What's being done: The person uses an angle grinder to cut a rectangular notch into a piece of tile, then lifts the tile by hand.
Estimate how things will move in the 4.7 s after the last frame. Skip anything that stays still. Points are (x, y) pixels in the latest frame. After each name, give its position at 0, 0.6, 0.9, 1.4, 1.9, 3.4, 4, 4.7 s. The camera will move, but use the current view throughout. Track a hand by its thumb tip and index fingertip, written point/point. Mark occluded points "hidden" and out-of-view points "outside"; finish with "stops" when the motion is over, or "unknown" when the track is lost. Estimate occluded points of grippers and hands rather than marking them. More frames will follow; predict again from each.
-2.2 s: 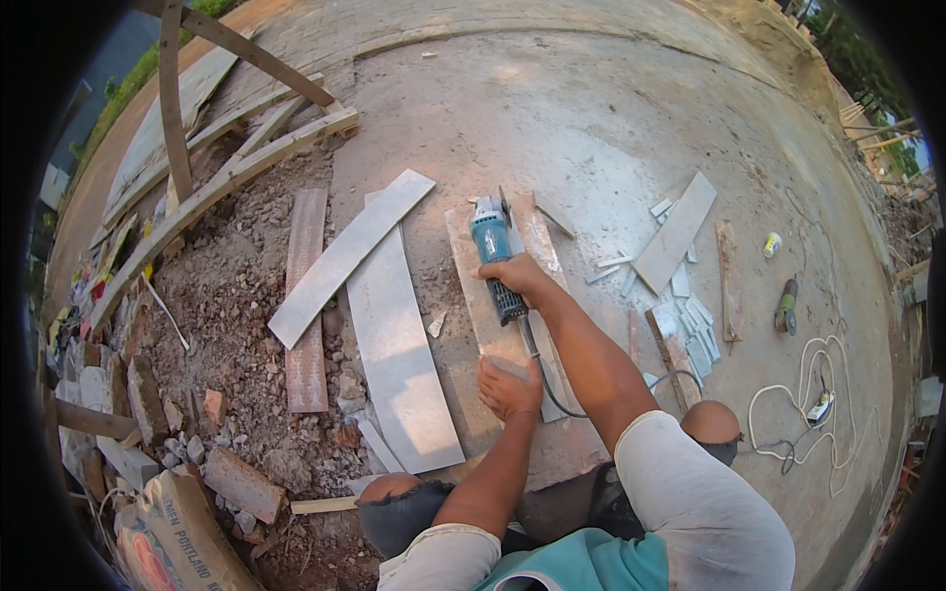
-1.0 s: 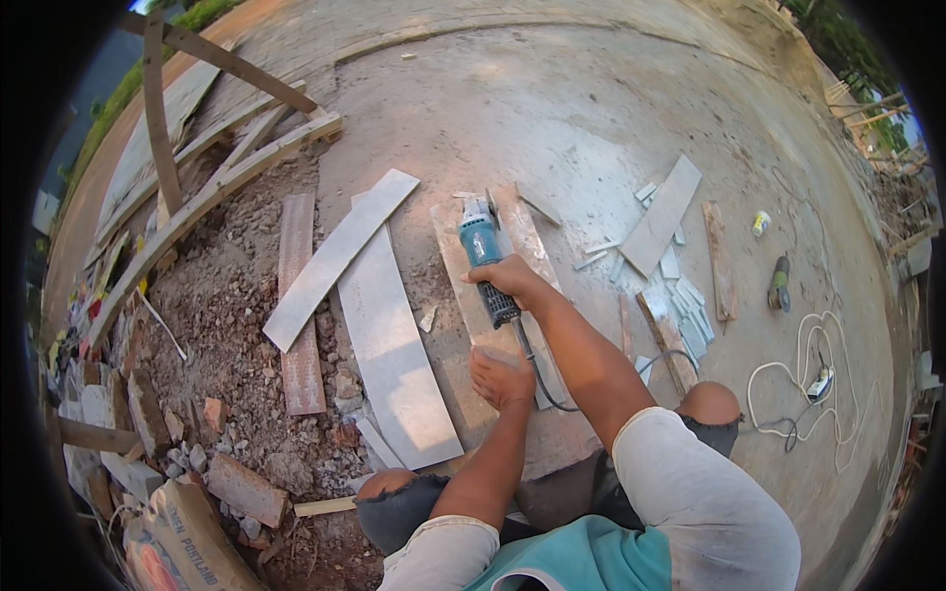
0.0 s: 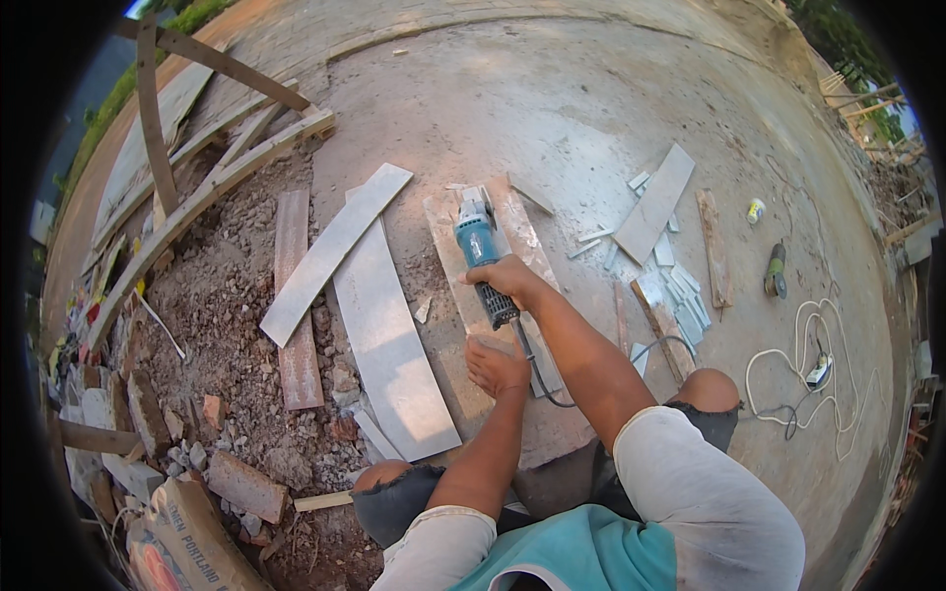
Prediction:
teal angle grinder: (479, 253) (484, 258) (483, 261) (486, 264) (487, 267) (492, 277) (494, 284) (496, 293)
narrow grey tile strip: (473, 197) (476, 198) (474, 201) (475, 202) (475, 204) (478, 209) stops
right hand: (465, 279)/(479, 280) (467, 286)/(482, 288) (467, 288)/(483, 290) (470, 293)/(484, 295) (473, 297)/(488, 299) (476, 307)/(492, 308) (477, 315)/(494, 314) (480, 322)/(497, 324)

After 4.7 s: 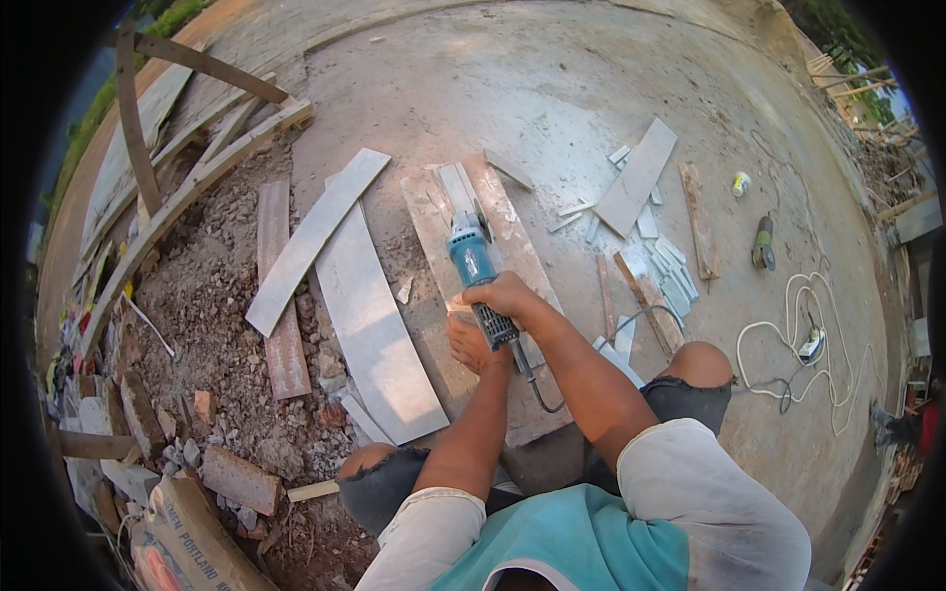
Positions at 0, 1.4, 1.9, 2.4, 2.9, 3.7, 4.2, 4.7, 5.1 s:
teal angle grinder: (475, 269) (477, 281) (481, 282) (478, 287) (486, 291) (489, 292) (594, 251) (604, 248) (608, 244)
narrow grey tile strip: (458, 194) (461, 202) (462, 205) (457, 207) (466, 211) (464, 212) (486, 258) (489, 262) (484, 250)
left hand: (488, 313)/(450, 314) (484, 313)/(449, 312) (481, 316)/(452, 311) (456, 318)/(448, 312) (463, 316)/(447, 311) (479, 315)/(447, 311) (538, 349)/(504, 326) (549, 359)/(508, 327) (542, 340)/(503, 314)
right hand: (460, 298)/(478, 300) (468, 312)/(481, 312) (470, 311)/(480, 314) (467, 316)/(478, 317) (473, 324)/(485, 323) (482, 325)/(493, 322) (582, 285)/(592, 285) (595, 280)/(599, 284) (600, 275)/(604, 279)

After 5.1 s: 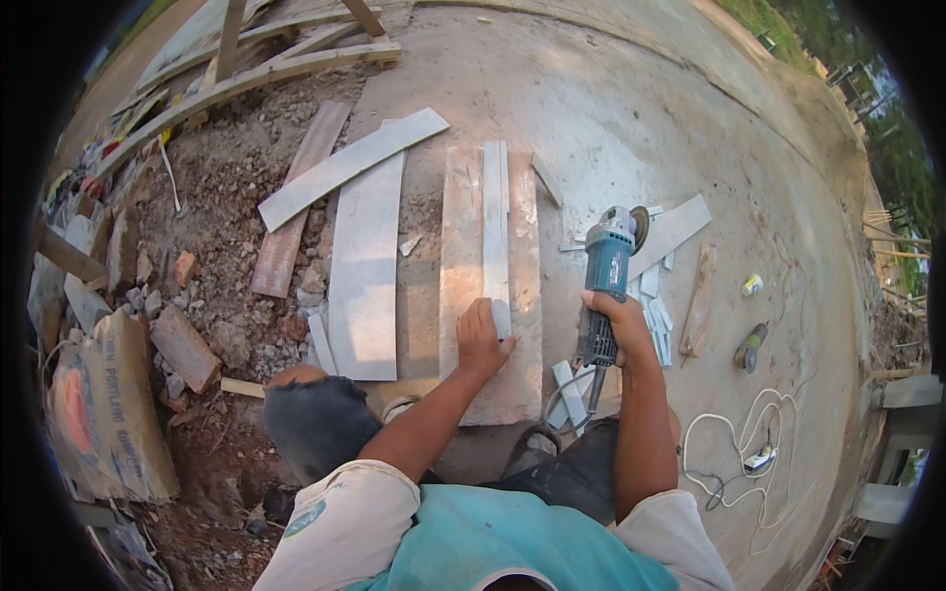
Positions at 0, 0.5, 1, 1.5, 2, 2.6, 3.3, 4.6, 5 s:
teal angle grinder: (608, 272) (573, 267) (489, 258) (478, 253) (481, 250) (479, 251) (481, 254) stops
narrow grey tile strip: (497, 238) (497, 232) (494, 189) stops
left hand: (513, 340)/(489, 300) (490, 304)/(438, 283) (477, 300)/(436, 283) (450, 289)/(434, 285) (470, 299)/(433, 284) (458, 298)/(432, 286) (458, 299)/(434, 286) (461, 297)/(435, 285) (448, 293)/(434, 285)
right hand: (590, 295)/(591, 302) (552, 293)/(557, 297) (474, 290)/(483, 293) (459, 280)/(469, 284) (458, 275)/(470, 281) (456, 274)/(469, 280) (459, 276)/(470, 282) stops

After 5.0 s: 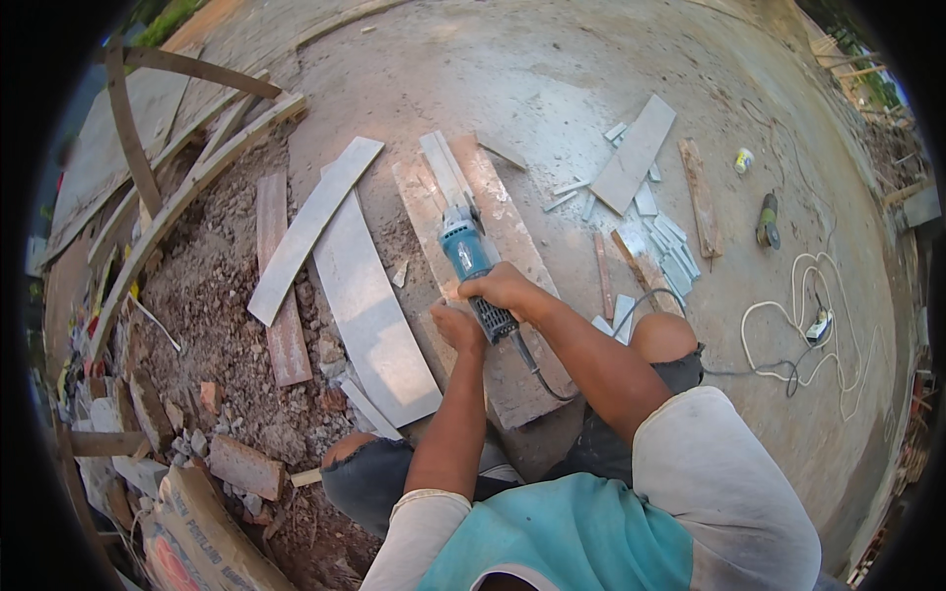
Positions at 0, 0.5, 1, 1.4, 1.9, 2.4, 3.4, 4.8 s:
teal angle grinder: (470, 260) (472, 265) (473, 270) (473, 273) (476, 278) (479, 280) (480, 288) (487, 299)
narrow grey tile strip: (449, 185) (452, 186) (455, 191) (453, 191) (456, 196) (459, 198) (460, 203) (465, 210)
right hand: (458, 292)/(473, 293) (462, 299)/(476, 298) (464, 302)/(480, 302) (465, 305)/(482, 305) (471, 309)/(485, 311) (470, 312)/(487, 314) (472, 321)/(488, 318) (473, 332)/(490, 322)

